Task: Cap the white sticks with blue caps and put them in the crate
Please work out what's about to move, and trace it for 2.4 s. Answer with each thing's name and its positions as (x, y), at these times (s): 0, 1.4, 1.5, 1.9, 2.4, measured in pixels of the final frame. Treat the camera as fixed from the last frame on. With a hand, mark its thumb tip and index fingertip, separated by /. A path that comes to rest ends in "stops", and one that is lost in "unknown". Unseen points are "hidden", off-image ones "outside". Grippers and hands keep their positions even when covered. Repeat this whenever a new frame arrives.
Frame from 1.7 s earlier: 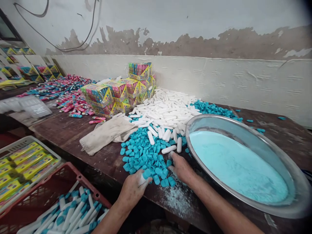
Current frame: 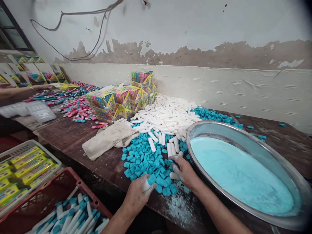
white stick with blue cap: (149, 183) (85, 216) hidden hidden hidden
white stick: (175, 176) (179, 177) (180, 177) (175, 177) (187, 192)
left hand: (155, 183)/(153, 183) (99, 216)/(96, 216) unknown
right hand: (171, 164)/(167, 160) (186, 187)/(182, 185) (190, 184)/(185, 182) (182, 178)/(175, 177) (190, 196)/(188, 180)

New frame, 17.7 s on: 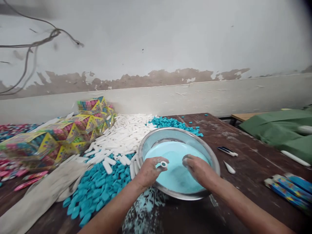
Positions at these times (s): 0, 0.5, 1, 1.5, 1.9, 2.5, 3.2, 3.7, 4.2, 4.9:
white stick: (161, 166) (104, 209) (103, 216) (102, 217) (104, 217) (104, 218) (124, 222) (133, 219) (115, 214) (98, 222)
blue cap: hidden hidden hidden hidden (131, 199) (132, 204) (131, 210) (137, 213) (122, 203) (103, 209)
white stick: (139, 174) (139, 174) (139, 174) (139, 174) (139, 174) (139, 174) (139, 174) (139, 174) (135, 184) (126, 201)
left hand: (166, 166)/(169, 163) (110, 208)/(113, 209) (107, 216)/(112, 214) (107, 217)/(112, 214) (108, 217)/(113, 213) (109, 218)/(114, 215) (124, 229)/outside (135, 222)/(132, 225) (122, 214)/(118, 216) (107, 215)/(109, 213)
right hand: (187, 162)/(182, 163) (145, 209)/(140, 212) (133, 180)/(131, 184) (130, 188)/(130, 184) (134, 203)/(129, 199) (136, 206)/(131, 205) (132, 210)/(131, 210) (133, 217)/(136, 212) unknown

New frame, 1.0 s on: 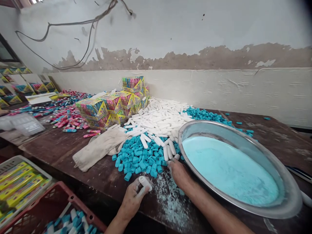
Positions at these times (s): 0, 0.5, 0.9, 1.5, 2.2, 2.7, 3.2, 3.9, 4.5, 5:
white stick: (145, 183) (144, 184) (146, 184) (146, 185) (166, 198) (168, 198) (152, 186) (141, 186) (137, 185) (141, 183)
blue cap: hidden hidden (170, 181) (171, 185) (174, 192) (175, 195) (159, 179) (145, 178) (141, 177) (144, 175)
white stick: (175, 159) (175, 159) (175, 159) (175, 159) (175, 159) (175, 159) (172, 166) (165, 180) (164, 183) (164, 183)
left hand: (149, 185)/(151, 185) (149, 186)/(151, 185) (149, 187)/(152, 184) (151, 188)/(153, 187) (167, 204)/(165, 210) (171, 201)/(166, 201) (159, 189)/(155, 188) (150, 185)/(149, 183) (145, 184)/(143, 186) (149, 182)/(149, 183)
right hand: (169, 163)/(166, 166) (166, 169)/(165, 166) (173, 185)/(168, 180) (175, 189)/(170, 186) (176, 192)/(174, 191) (176, 198)/(179, 195) unknown

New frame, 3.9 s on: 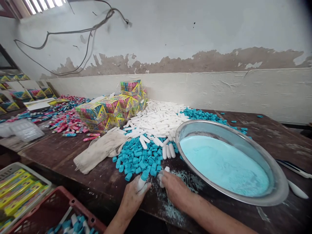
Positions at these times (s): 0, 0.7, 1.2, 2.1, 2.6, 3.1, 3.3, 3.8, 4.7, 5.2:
white stick: (141, 183) (137, 183) (141, 180) (145, 176) (141, 180) (142, 180) (139, 179) (137, 180) (143, 176) (140, 173)
blue cap: (145, 175) (141, 175) (144, 173) (148, 169) (144, 172) (146, 173) (143, 172) (140, 172) (144, 169) (143, 167)
blue cap: hidden hidden (157, 167) (153, 174) hidden hidden hidden hidden (153, 171) hidden
left hand: (150, 182)/(149, 180) (145, 181)/(144, 184) (149, 179)/(149, 181) (153, 175)/(154, 174) (150, 179)/(150, 177) (150, 179)/(150, 176) (147, 178)/(148, 176) (145, 178)/(144, 178) (152, 175)/(152, 174) (144, 172)/(144, 175)
right hand: (165, 181)/(159, 178) (157, 167)/(155, 168) (156, 169)/(159, 172) (158, 175)/(157, 176) (162, 161)/(159, 161) (158, 157)/(157, 155) (154, 155)/(153, 152) (151, 152)/(152, 153) (154, 174)/(153, 175) unknown

